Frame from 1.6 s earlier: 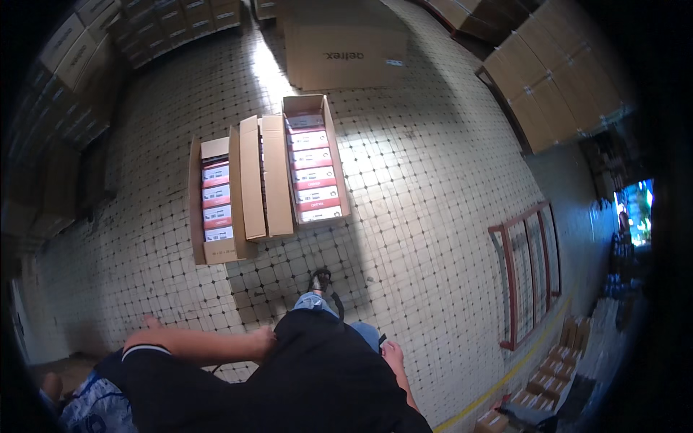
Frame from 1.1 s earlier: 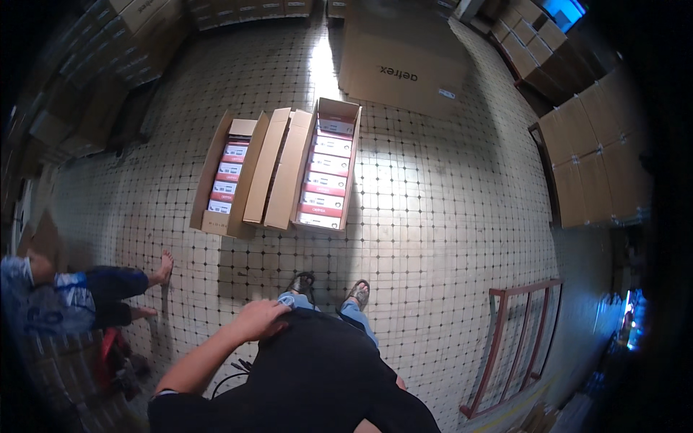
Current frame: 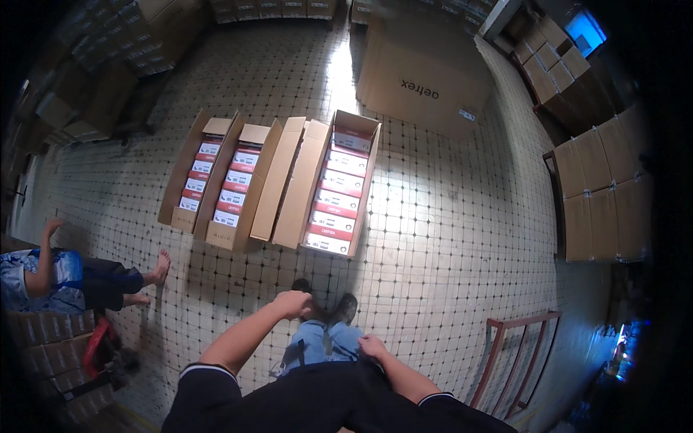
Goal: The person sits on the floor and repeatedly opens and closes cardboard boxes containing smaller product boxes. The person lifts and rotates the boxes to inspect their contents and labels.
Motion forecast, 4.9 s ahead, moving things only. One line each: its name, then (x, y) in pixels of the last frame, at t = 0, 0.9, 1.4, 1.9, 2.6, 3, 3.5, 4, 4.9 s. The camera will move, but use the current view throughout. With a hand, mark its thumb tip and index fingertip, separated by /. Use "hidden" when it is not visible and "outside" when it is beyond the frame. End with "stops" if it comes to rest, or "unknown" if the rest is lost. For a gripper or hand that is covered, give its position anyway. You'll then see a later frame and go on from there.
cardboard carton of shoe boxes: (342, 186) (340, 195) (347, 200) (348, 197) (357, 169) (354, 155) (354, 153) (354, 154) (355, 161)
left hand: (309, 310)/(309, 299) (303, 235)/(298, 235) (318, 245)/(316, 246) (329, 251)/(316, 236) (344, 150)/(326, 133) (340, 131)/(324, 120) (341, 129)/(325, 117) (341, 130)/(325, 119) (339, 139)/(324, 129)
right hand: (356, 339)/(360, 339) (343, 263)/(353, 253) (366, 259)/(371, 255) (363, 254)/(368, 249) (393, 154)/(402, 149) (386, 136)/(403, 127) (387, 133)/(404, 124) (387, 135)/(405, 125) (386, 145)/(404, 135)

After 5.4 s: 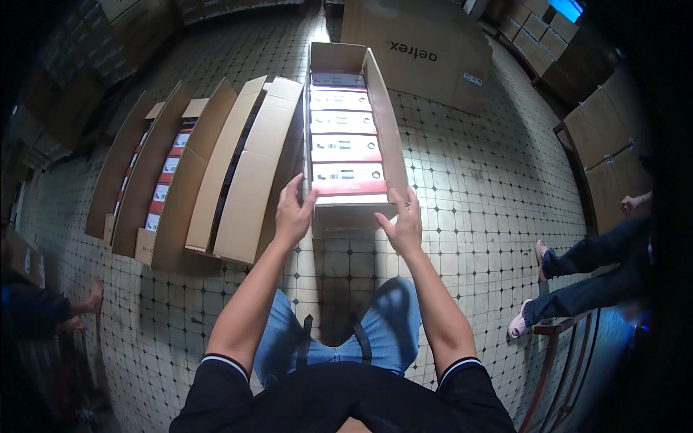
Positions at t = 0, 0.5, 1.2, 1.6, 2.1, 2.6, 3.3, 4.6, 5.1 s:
cardboard carton of shoe boxes: (349, 139) (342, 142) (337, 189) (336, 189) (337, 185) (336, 182) (335, 176) stops
left hand: (313, 194)/(300, 178) (312, 213)/(305, 211) (299, 292)/(295, 282) (301, 296)/(295, 282) (291, 221)/(278, 209) (289, 212)/(279, 203) (291, 219)/(282, 210) stops
right hand: (382, 215)/(394, 192) (382, 214)/(384, 203) (374, 296)/(375, 281) (372, 296)/(374, 282) (383, 207)/(405, 190) (384, 208)/(396, 190) (385, 215)/(396, 196) stops

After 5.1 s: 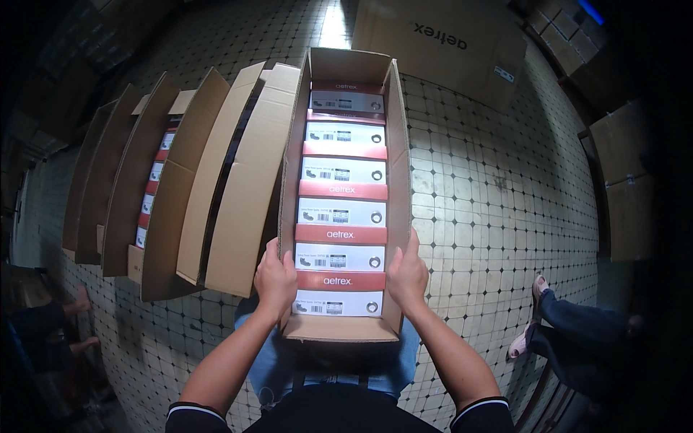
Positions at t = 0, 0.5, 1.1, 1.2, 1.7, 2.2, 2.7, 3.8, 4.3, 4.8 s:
cardboard carton of shoe boxes: (342, 195) (341, 209) (343, 213) (344, 211) (361, 147) outside outside (470, 172) outside outside
cardboard carton of shoe boxes: (237, 181) (237, 181) (237, 181) (237, 181) (237, 181) (237, 181) (237, 181) (237, 181) (231, 167) (233, 158)
left hand: (287, 253)/(278, 239) (289, 253)/(278, 239) (288, 256)/(278, 243) (288, 256)/(278, 243) (286, 261)/(278, 248) (290, 274)/(280, 259) (289, 266)/(281, 261) (319, 289)/(315, 279) (187, 252)/(178, 228) (165, 244)/(173, 237)
right hand: (398, 253)/(413, 228) (399, 251)/(414, 228) (400, 256)/(415, 231) (400, 256)/(415, 231) (396, 261)/(411, 237) (393, 274)/(408, 253) (391, 276)/(407, 256) (497, 268)/(505, 257) (206, 269)/(214, 233) (273, 255)/(282, 256)

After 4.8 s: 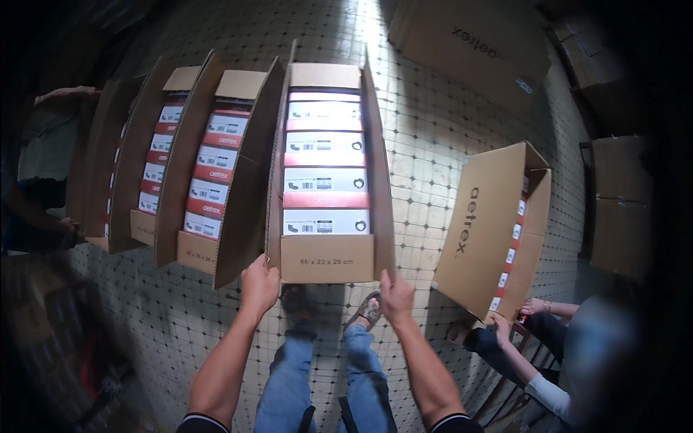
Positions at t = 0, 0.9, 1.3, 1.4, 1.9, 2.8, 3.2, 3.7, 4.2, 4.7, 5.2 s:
cardboard carton of shoe boxes: (327, 173) (355, 133) (357, 130) (357, 131) (358, 150) (342, 230) (342, 253) (343, 253) (343, 247) (341, 239) (341, 224)
left hand: (271, 268)/(272, 257) (278, 33)/(279, 41) (276, 28)/(280, 36) (277, 28)/(280, 36) (283, 67)/(282, 67) (311, 239)/(298, 230) (305, 242)/(296, 234) stops
right hand: (382, 272)/(384, 271) (437, 38)/(426, 37) (436, 33)/(425, 36) (436, 33)/(426, 35) (449, 78)/(437, 70) (348, 310)/(360, 305) (355, 347)/(362, 345) (359, 333)/(363, 327) (370, 322)/(375, 310) (355, 321)/(359, 315) (347, 291)/(350, 296)

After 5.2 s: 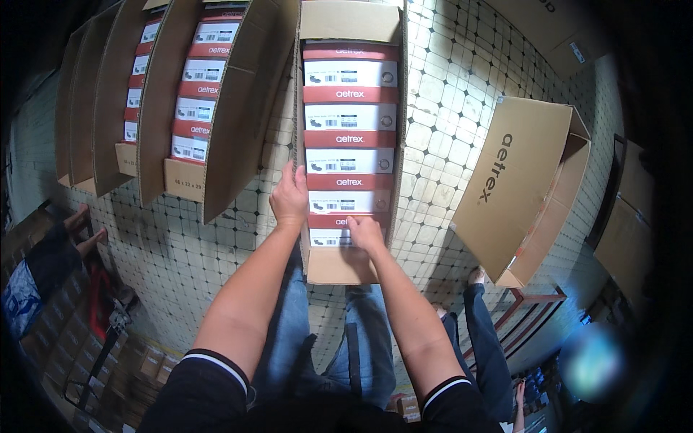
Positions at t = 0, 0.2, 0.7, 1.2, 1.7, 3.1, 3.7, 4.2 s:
cardboard carton of shoe boxes: (349, 141) (352, 138) (355, 129) (351, 114) (359, 117) (499, 192) (474, 195) (474, 195)
cardboard carton of shoe boxes: (213, 103) (213, 103) (213, 103) (213, 103) (213, 103) (213, 103) (226, 86) (243, 90)
left hand: (301, 170)/(291, 161) (304, 175)/(294, 163) (310, 184)/(299, 171) (307, 188)/(298, 175) (309, 185)/(299, 173) (482, 281)/(485, 264) (158, 201)/(157, 197) (178, 210)/(179, 216)
right hand: (349, 217)/(352, 222) (352, 186)/(355, 187) (352, 90)/(355, 95) (374, 4)/(365, 16) (419, 93)/(435, 91) (523, 241)/(522, 237) (220, 235)/(241, 214) (285, 212)/(304, 222)

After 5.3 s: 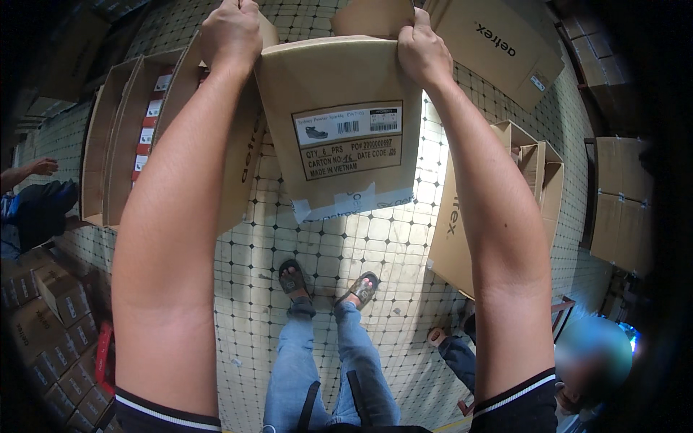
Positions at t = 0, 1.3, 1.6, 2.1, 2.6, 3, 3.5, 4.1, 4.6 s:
cardboard carton of shoe boxes: (341, 128) (337, 206) (341, 217) (338, 214) (338, 211) (338, 212) (337, 207) (336, 203) (333, 195)
left hand: outside/(241, 10) (313, 258)/(304, 250) (313, 259)/(306, 252) (311, 260)/(305, 253) (311, 260)/(305, 253) (309, 261)/(302, 253) (308, 262)/(301, 255) (307, 265)/(301, 256) (346, 215)/(342, 205)
right hand: (410, 27)/(413, 11) (351, 272)/(358, 266) (362, 307)/(367, 305) (384, 254)/(393, 240) (386, 255)/(390, 237) (386, 255)/(390, 238) (387, 257)/(390, 238) (386, 260)/(389, 240) (388, 266)/(391, 245)

